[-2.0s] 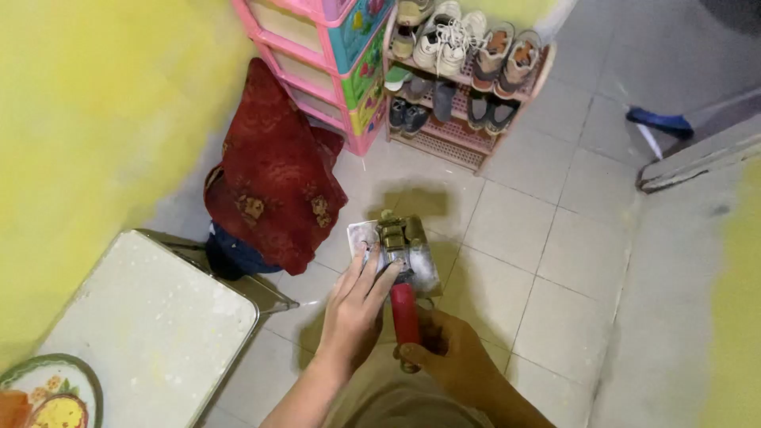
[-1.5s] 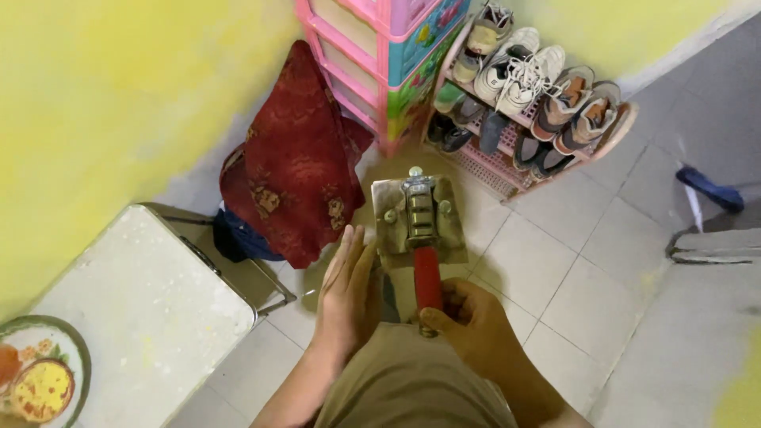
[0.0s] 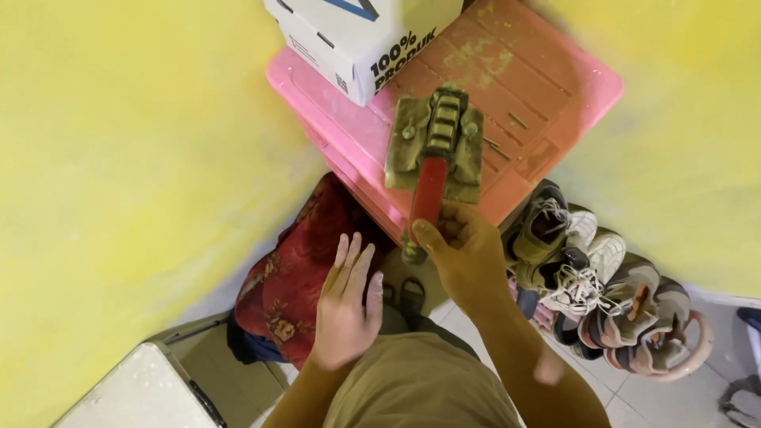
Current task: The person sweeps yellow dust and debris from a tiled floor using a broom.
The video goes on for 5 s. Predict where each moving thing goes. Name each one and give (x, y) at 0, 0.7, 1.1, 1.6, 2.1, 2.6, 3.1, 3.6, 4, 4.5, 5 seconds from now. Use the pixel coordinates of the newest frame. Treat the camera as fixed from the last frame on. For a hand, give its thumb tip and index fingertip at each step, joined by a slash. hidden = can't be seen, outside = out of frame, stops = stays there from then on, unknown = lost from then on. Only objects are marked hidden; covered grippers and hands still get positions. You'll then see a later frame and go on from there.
metal hand tool with red handle: (435, 160) (414, 112) (411, 117) (411, 117) (411, 117) hidden hidden hidden hidden hidden hidden
left hand: (377, 276)/(370, 247) (350, 234)/(351, 205) (365, 237)/(370, 207) (420, 295)/(443, 263) (508, 409)/(540, 389) outside outside outside outside outside outside
right hand: (420, 224)/(422, 214) (386, 158)/(384, 166) (413, 190)/(425, 174) (466, 315)/(489, 290) outside/(575, 423) outside outside outside outside outside outside

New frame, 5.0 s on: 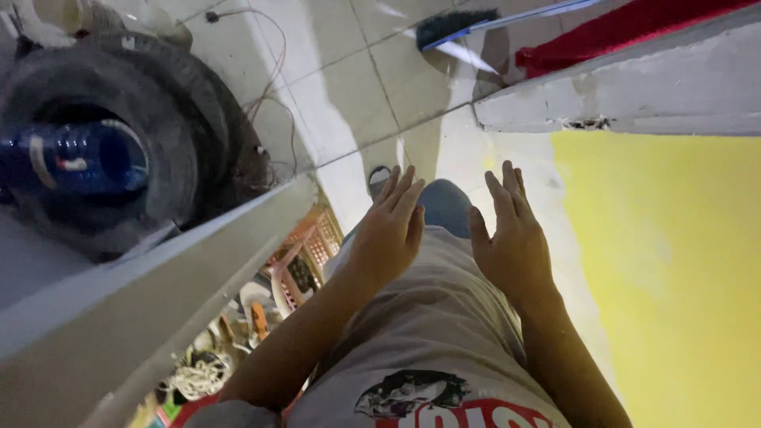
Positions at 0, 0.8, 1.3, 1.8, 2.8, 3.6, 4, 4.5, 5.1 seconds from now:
long-handled broom with blue head and black bristles: (511, 19) (511, 19) outside outside (438, 165) (465, 321) (499, 357) outside outside
left hand: (419, 208)/(418, 183) (563, 46)/(577, 21) (557, 1)/outside (497, 25)/outside (419, 141)/(430, 165) (456, 287)/(453, 309) (470, 314)/(470, 333) (498, 391)/(499, 402) (540, 422)/outside
right hand: (473, 210)/(491, 176) (608, 31)/(646, 24) outside/(704, 14) outside (464, 195)/(451, 198) outside/(479, 420) outside outside outside

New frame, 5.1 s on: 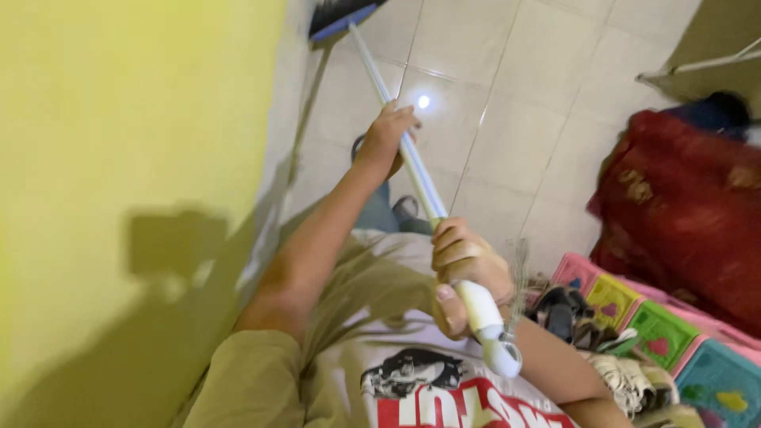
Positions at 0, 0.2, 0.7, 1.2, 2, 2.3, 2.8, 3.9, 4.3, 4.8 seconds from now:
long-handled broom with blue head and black bristles: (409, 152) (395, 107) (429, 84) (444, 80) (465, 101) (418, 105) (471, 124) (470, 155) (524, 175) (552, 163)
left hand: (407, 135)/(413, 128) (402, 102)/(401, 105) (430, 95)/(425, 92) (444, 99)/(434, 97) (466, 114)/(454, 115) (414, 104)/(407, 112) (477, 130)/(469, 134) (466, 154)/(462, 155) (503, 194)/(497, 190) (509, 183)/(510, 180)
right hand: (444, 283)/(447, 282) (407, 193)/(420, 196) (474, 130)/(486, 142) (535, 111)/(540, 127) (567, 125)/(583, 131) (520, 140)/(536, 142) (579, 158)/(597, 165) (537, 214)/(539, 234) (686, 266)/(675, 288) (697, 189)/(681, 217)

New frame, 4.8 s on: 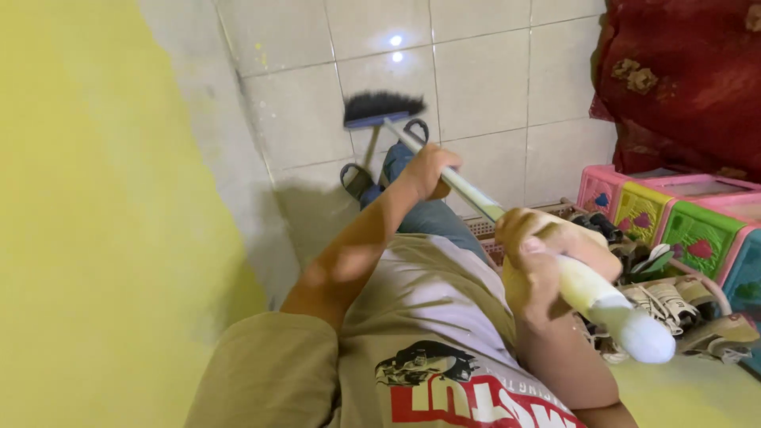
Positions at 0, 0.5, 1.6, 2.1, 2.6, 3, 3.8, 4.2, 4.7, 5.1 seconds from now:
long-handled broom with blue head and black bristles: (452, 178) (502, 62) outside outside outside outside outside outside outside outside
left hand: (449, 179)/(448, 176) (477, 63)/(480, 54) outside outside outside outside outside outside outside outside
right hand: (530, 242)/(534, 265) (570, 155)/(578, 163) outside outside outside outside unknown

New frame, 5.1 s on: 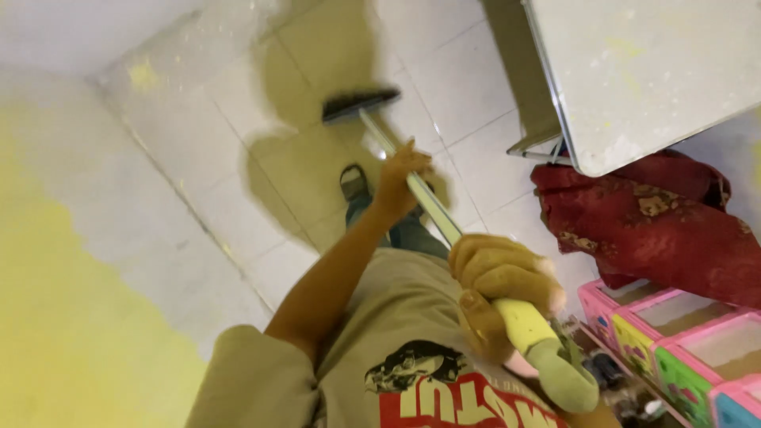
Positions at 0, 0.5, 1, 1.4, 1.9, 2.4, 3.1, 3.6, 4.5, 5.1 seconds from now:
long-handled broom with blue head and black bristles: (417, 187) (436, 216) (384, 182) (365, 182) (293, 118) outside outside outside outside outside
left hand: (422, 176)/(426, 173) (432, 191)/(433, 190) (389, 155)/(392, 152) (390, 174)/(391, 169) (332, 108)/(338, 103) outside outside outside outside outside
right hand: (456, 276)/(473, 286) (483, 270)/(494, 279) (405, 268)/(419, 272) (358, 229)/(369, 244) (267, 180)/(279, 196) outside outside outside outside outside

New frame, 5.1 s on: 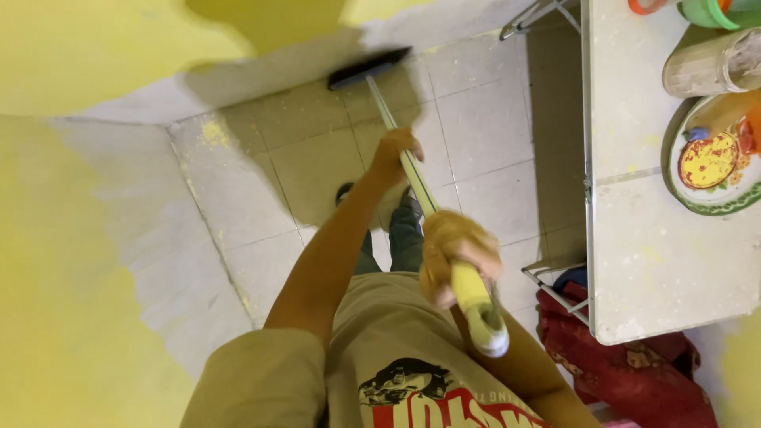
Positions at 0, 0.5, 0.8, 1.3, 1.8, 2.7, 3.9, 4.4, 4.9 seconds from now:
long-handled broom with blue head and black bristles: (408, 162) (422, 186) (414, 168) (387, 165) (457, 196) (384, 200) (308, 198) (301, 172) (287, 154)
left hand: (419, 156)/(418, 158) (421, 181)/(428, 183) (418, 159)/(420, 160) (396, 152)/(398, 152) (454, 185)/(461, 185) (387, 181)/(389, 170) (347, 181)/(347, 183) (338, 156)/(339, 158) (318, 129)/(319, 137)
right hand: (437, 242)/(440, 263) (474, 263)/(480, 280) (453, 220)/(465, 228) (441, 235)/(457, 245) (550, 263)/(566, 273) (435, 297)/(446, 296) (286, 292)/(293, 294) (279, 238)/(295, 239) (274, 226)/(287, 223)

